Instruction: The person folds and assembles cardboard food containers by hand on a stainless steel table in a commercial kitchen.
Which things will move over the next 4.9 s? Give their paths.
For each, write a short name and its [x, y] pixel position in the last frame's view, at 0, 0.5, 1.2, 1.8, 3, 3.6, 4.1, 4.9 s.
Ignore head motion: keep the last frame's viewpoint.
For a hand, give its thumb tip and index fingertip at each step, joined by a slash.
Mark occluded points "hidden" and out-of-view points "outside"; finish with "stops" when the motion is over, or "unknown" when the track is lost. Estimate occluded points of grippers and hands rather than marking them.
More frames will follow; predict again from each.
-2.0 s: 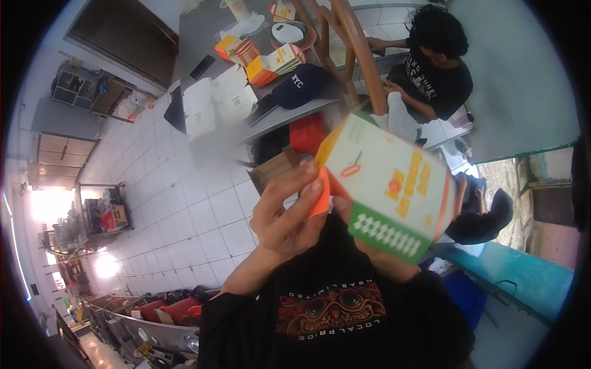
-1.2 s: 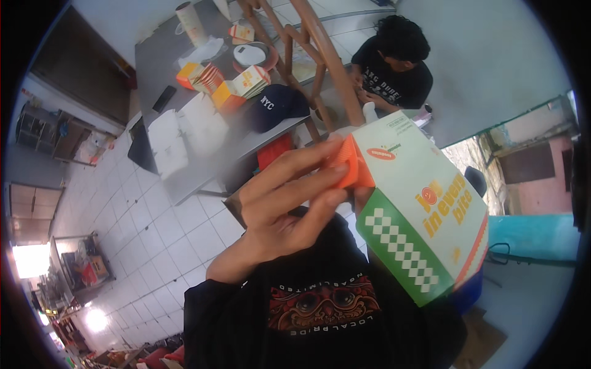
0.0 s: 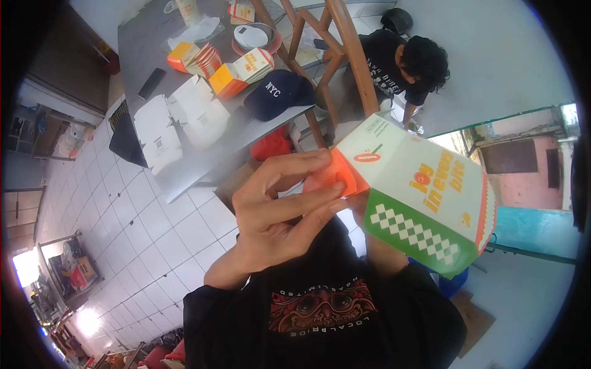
printed cardboard burger box: [411, 192] [357, 137] [290, 132] [280, 149] [286, 154] [293, 167] [292, 173] [299, 200]
left hand: [337, 207]/[339, 188] [343, 191]/[344, 185] [284, 165]/[282, 151] [283, 174]/[277, 152] [303, 177]/[297, 157] [321, 204]/[303, 176] [321, 210]/[310, 192] [285, 169]/[258, 142]
right hand: [368, 182]/[369, 147] [380, 150]/[378, 138] [317, 189]/[320, 184] [317, 174]/[318, 161] [329, 172]/[324, 162] [326, 201]/[329, 188] [321, 205]/[326, 193] [347, 176]/[351, 174]

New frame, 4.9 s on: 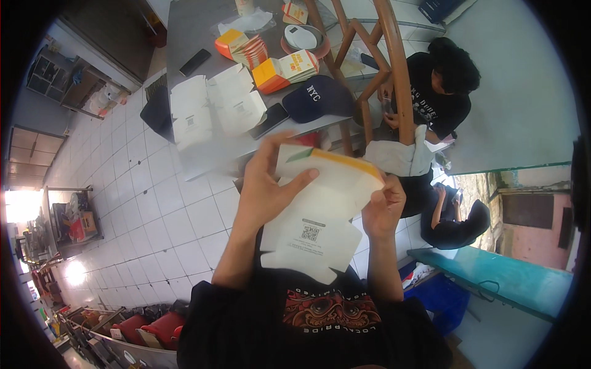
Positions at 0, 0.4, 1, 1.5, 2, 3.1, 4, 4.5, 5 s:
printed cardboard burger box: [319, 205] [332, 150] [370, 154] [387, 157] [386, 163] [348, 141] [300, 181] [292, 199] [297, 187]
left hand: [312, 170]/[291, 137] [305, 167]/[321, 147] [342, 182]/[343, 164] [354, 185]/[358, 170] [361, 201]/[367, 184] [348, 201]/[344, 165] [352, 196]/[347, 168] [351, 199]/[350, 173] [350, 198]/[350, 177]
right hand: [372, 191]/[376, 190] [345, 178]/[351, 175] [356, 171]/[363, 157] [363, 190]/[366, 172] [366, 208]/[375, 182] [410, 162]/[411, 169] [367, 196]/[378, 183] [367, 195]/[374, 187] [361, 197]/[365, 187]

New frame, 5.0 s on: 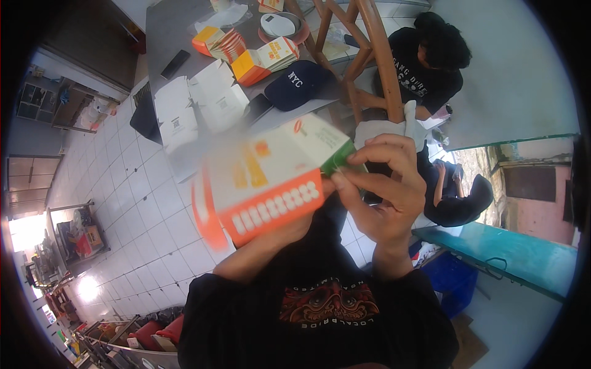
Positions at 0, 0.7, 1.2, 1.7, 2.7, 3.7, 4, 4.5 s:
printed cardboard burger box: [272, 180] [276, 162] [295, 158] [336, 147] [370, 183] [382, 182] [379, 172] [358, 144]
left hand: [332, 186]/[331, 163] [318, 178]/[318, 157] [318, 183]/[312, 160] [296, 160]/[307, 144] [353, 204]/[356, 183] [354, 213]/[359, 193] [357, 207]/[359, 188] [342, 186]/[345, 179]
right hand: [341, 184]/[343, 174] [326, 175]/[331, 163] [344, 167]/[364, 157] [367, 173]/[360, 168] [365, 189]/[373, 177] [355, 204]/[370, 187] [363, 200]/[365, 182] [351, 191]/[355, 171]

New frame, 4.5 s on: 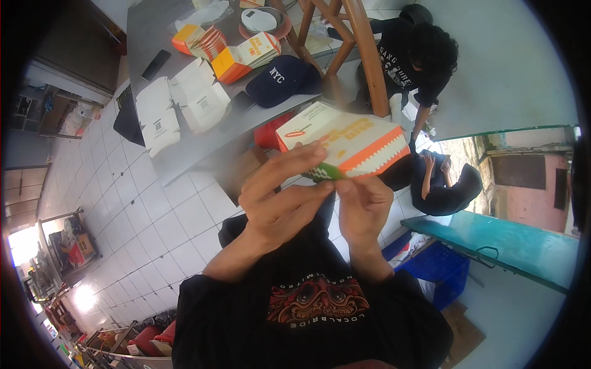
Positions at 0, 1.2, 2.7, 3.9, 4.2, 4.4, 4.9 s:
printed cardboard burger box: [342, 143] [305, 184] [300, 189] [218, 205] [242, 202] [271, 202] [315, 195]
left hand: [327, 186]/[329, 180] [310, 190]/[303, 178] [319, 195]/[313, 177] [217, 187]/[198, 170] [242, 173]/[248, 154] [267, 171]/[277, 168] [276, 162]/[300, 143]
right hand: [336, 191]/[339, 171] [335, 191]/[346, 180] [330, 197]/[336, 184] [267, 165]/[272, 136] [277, 170]/[274, 149] [298, 171]/[299, 164] [371, 139]/[364, 157]

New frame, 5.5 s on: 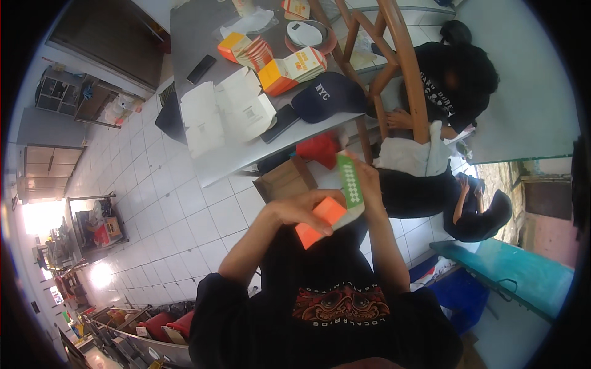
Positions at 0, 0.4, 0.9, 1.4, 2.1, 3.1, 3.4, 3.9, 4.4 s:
printed cardboard burger box: [334, 205] [293, 60] [300, 69] stops
printed cardboard burger box: [245, 103] [245, 103] [245, 103] [245, 103] [243, 99] [280, 112] [315, 155] [388, 147] [419, 177]
left hand: [328, 237]/[347, 204] [290, 87]/[281, 58] [291, 96]/[298, 69] [283, 113]/[268, 96] [260, 125]/[259, 124] [304, 185]/[305, 183] [313, 185]/[325, 169] [315, 167]/[342, 155] [341, 199]/[361, 190]
right hand: [352, 158]/[342, 167] [380, 173]/[371, 173] [367, 207]/[366, 209] [374, 208]/[374, 209] [369, 214]/[371, 213] [318, 182]/[327, 150] [371, 183]/[356, 169] [341, 221]/[357, 191] [388, 196]/[396, 178]

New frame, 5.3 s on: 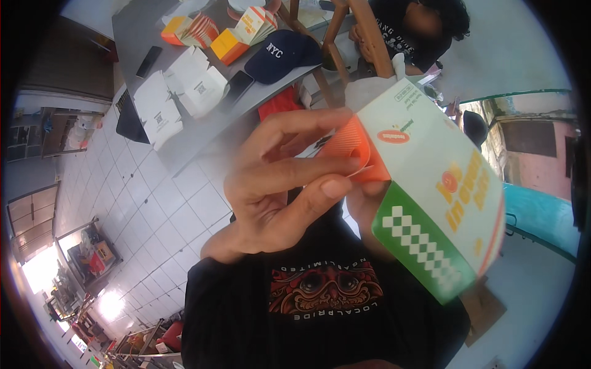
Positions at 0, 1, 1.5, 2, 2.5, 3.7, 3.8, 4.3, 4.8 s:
printed cardboard burger box: [420, 184] [330, 97] [263, 96] [239, 124] [260, 110] [283, 97] [286, 129] [338, 85] [426, 115]
left hand: [346, 189]/[353, 161] [334, 170]/[333, 166] [256, 149]/[257, 137] [273, 144]/[262, 129] [290, 129]/[272, 101] [296, 111]/[288, 90] [273, 100]/[254, 83] [294, 112]/[309, 90] [388, 151]/[388, 127]
right hand: [345, 154]/[348, 118] [376, 128]/[379, 105] [357, 132]/[335, 134] [309, 154]/[309, 145] [312, 132]/[310, 110] [308, 106]/[318, 102] [330, 104]/[348, 102] [371, 120]/[362, 114] [389, 152]/[399, 135]

